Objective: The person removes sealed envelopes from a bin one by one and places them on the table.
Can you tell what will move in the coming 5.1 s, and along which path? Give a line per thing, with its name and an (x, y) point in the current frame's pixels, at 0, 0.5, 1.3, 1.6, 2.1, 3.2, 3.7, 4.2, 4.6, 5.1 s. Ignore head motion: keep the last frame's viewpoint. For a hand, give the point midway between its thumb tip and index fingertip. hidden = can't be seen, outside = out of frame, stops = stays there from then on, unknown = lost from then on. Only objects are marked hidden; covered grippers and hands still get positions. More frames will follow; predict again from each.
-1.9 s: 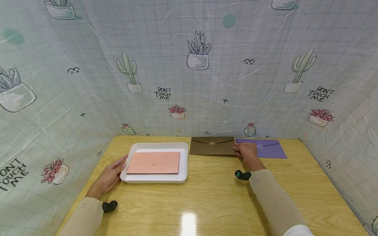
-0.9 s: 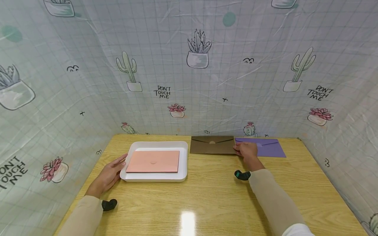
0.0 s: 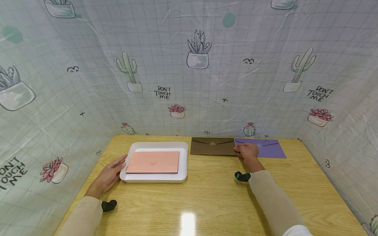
right hand: (235, 147) (235, 147) (235, 146) (237, 146) (236, 146) (228, 145) (229, 144) (225, 146) (219, 147) (216, 149)

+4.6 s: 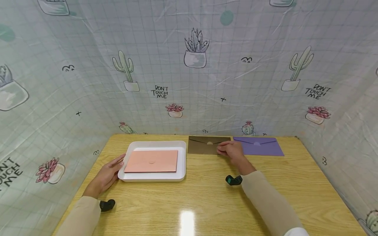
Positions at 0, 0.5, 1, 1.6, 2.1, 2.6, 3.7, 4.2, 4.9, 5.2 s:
right hand: (218, 146) (214, 148) (211, 150) (207, 152) (202, 153) (199, 154) (193, 156) (190, 156) (184, 156) (180, 157)

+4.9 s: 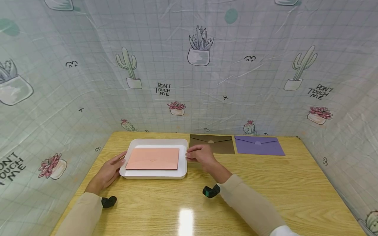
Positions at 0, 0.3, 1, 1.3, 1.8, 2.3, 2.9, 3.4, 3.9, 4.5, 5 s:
pink envelope: (153, 159) (153, 159) (153, 159) (153, 159) (153, 159) (153, 158) (152, 157) (152, 156) (154, 156) (159, 152) (163, 152)
right hand: (185, 153) (182, 154) (178, 155) (176, 156) (176, 154) (175, 153) (174, 154) (173, 155) (176, 154) (181, 150) (185, 150)

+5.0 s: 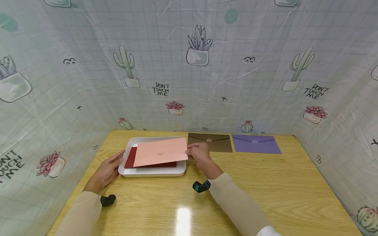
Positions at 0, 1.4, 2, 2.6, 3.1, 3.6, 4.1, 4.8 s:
pink envelope: (161, 152) (172, 154) (177, 153) (181, 155) (186, 156) (190, 155) (196, 153) (205, 152)
right hand: (184, 150) (196, 151) (201, 150) (205, 152) (209, 153) (214, 153) (220, 152) (229, 152)

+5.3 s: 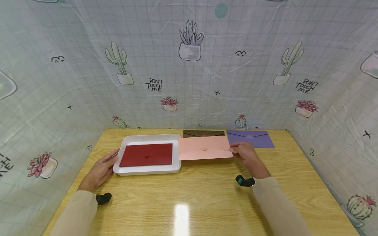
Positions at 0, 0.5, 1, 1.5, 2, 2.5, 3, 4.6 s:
pink envelope: (205, 148) (209, 149) (213, 149) (216, 149) (221, 150) (223, 151) (227, 151) (235, 153)
right hand: (229, 148) (232, 149) (236, 149) (239, 150) (244, 150) (247, 150) (251, 151) (257, 153)

